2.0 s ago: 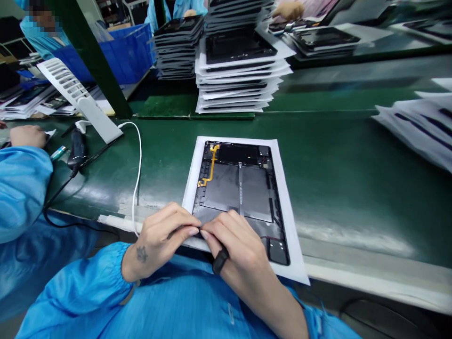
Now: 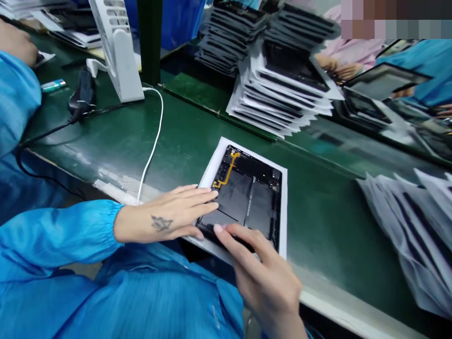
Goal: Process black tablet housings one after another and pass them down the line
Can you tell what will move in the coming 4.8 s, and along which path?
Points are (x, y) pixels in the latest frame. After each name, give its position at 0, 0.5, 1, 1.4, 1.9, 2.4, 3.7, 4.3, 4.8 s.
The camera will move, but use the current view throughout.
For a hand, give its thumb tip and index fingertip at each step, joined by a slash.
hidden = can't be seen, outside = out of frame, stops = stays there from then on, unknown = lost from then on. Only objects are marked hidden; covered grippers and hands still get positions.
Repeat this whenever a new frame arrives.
black plastic pry tool: (256, 254) (238, 243) hidden hidden hidden (315, 295) (234, 328) (284, 289) (256, 270)
left hand: (202, 234)/(221, 206) (206, 233)/(224, 207) (206, 232)/(221, 210) (204, 232)/(223, 210) (202, 230)/(220, 208) (175, 217)/(195, 211) (188, 237)/(201, 231) (201, 241)/(213, 234) (204, 242)/(210, 234)
right hand: (238, 239)/(212, 224) (226, 234)/(205, 219) (220, 236)/(204, 222) (211, 231)/(203, 227) (209, 230)/(206, 234) (276, 261)/(270, 237) (217, 270)/(210, 256) (239, 256)/(228, 252) (223, 241)/(212, 241)

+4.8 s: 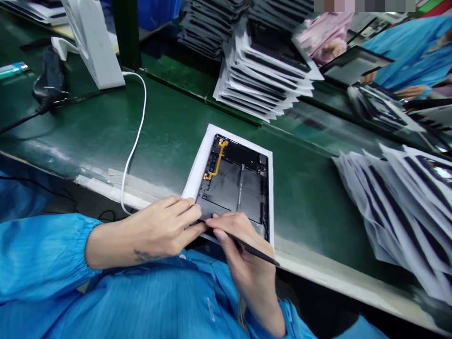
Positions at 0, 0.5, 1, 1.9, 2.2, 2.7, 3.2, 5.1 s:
black tablet housing on white sheet: (234, 188) (234, 188) (234, 188) (234, 188) (234, 188) (234, 188) (234, 188) (319, 25)
black plastic pry tool: (247, 248) (258, 243) (250, 248) (275, 283) (261, 303) (283, 293) (290, 274) (339, 250)
left hand: (198, 228)/(203, 220) (189, 227)/(200, 219) (190, 222)/(196, 220) (208, 229)/(212, 224) (214, 232)/(212, 229) (191, 216)/(211, 223) (185, 218)/(195, 222) (300, 51)/(305, 30)
right hand: (215, 225)/(205, 226) (224, 224)/(212, 223) (217, 228)/(208, 227) (240, 249)/(230, 243) (232, 262)/(219, 248) (239, 254)/(230, 250) (249, 241)/(243, 240) (326, 235)/(290, 230)

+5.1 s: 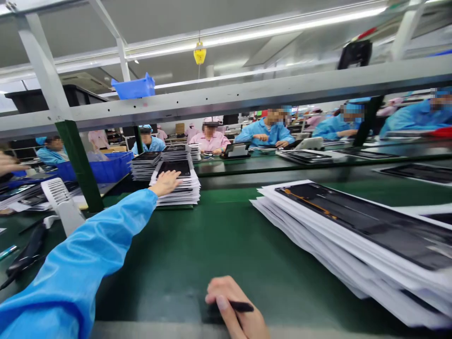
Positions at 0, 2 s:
black plastic pry tool: (237, 305) (282, 269)
stack of tablet housings and white sheets: (353, 240) (366, 245)
black tablet housing on white sheet: (357, 215) (377, 222)
left hand: (178, 176)/(176, 169) (275, 212)/(267, 205)
right hand: (215, 293)/(204, 304) (301, 283)/(275, 258)

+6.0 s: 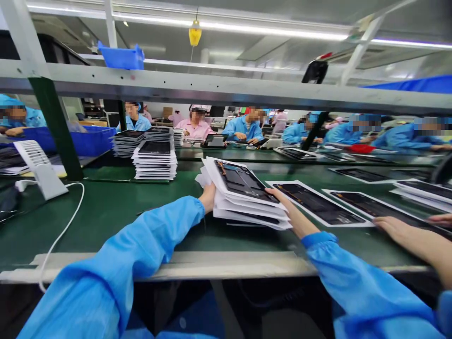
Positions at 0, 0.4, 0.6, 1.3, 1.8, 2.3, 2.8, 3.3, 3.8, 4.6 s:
black plastic pry tool: hidden hidden hidden (144, 207) (144, 210) (135, 210) (210, 184) (208, 186) (212, 185) (217, 183)

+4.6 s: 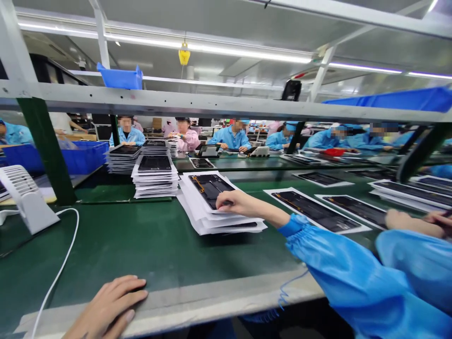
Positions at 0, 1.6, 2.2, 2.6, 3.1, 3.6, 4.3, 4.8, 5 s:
black plastic pry tool: (227, 204) hidden (149, 295) (149, 289) (124, 309) (128, 302) (124, 323) (120, 325) (127, 297)
black tablet housing on white sheet: (215, 190) (170, 260) (162, 263) stops
left hand: (130, 308)/(145, 292) (139, 241)/(143, 233) (127, 297)/(127, 300) (129, 292)/(123, 304) (124, 296)/(128, 283) (123, 297)/(126, 297) (113, 313)/(119, 312) (100, 331)/(120, 301) (106, 332)/(119, 310)

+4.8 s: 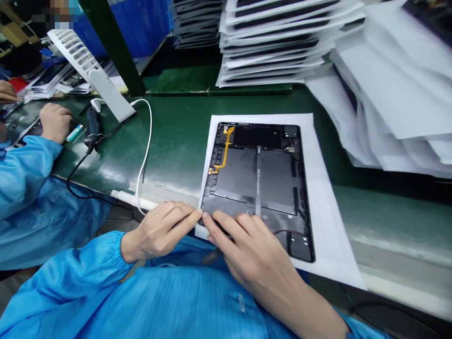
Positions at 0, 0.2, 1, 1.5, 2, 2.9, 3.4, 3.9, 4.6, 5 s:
black plastic pry tool: (212, 255) (230, 246) (238, 227) hidden hidden (337, 279) hidden hidden hidden hidden
left hand: (187, 228)/(205, 213) (192, 231)/(204, 217) (210, 226)/(212, 192) (211, 225)/(212, 194) (208, 224)/(212, 193) (184, 220)/(201, 212) (184, 225)/(199, 222) (183, 235)/(198, 228) stops
right hand: (216, 235)/(205, 216) (213, 252)/(213, 206) (231, 222)/(207, 213) (219, 227)/(207, 219) (208, 226)/(210, 224) (277, 238)/(256, 211) (227, 238)/(216, 195) (227, 227)/(209, 218) (229, 225)/(206, 213) (213, 233)/(205, 220)

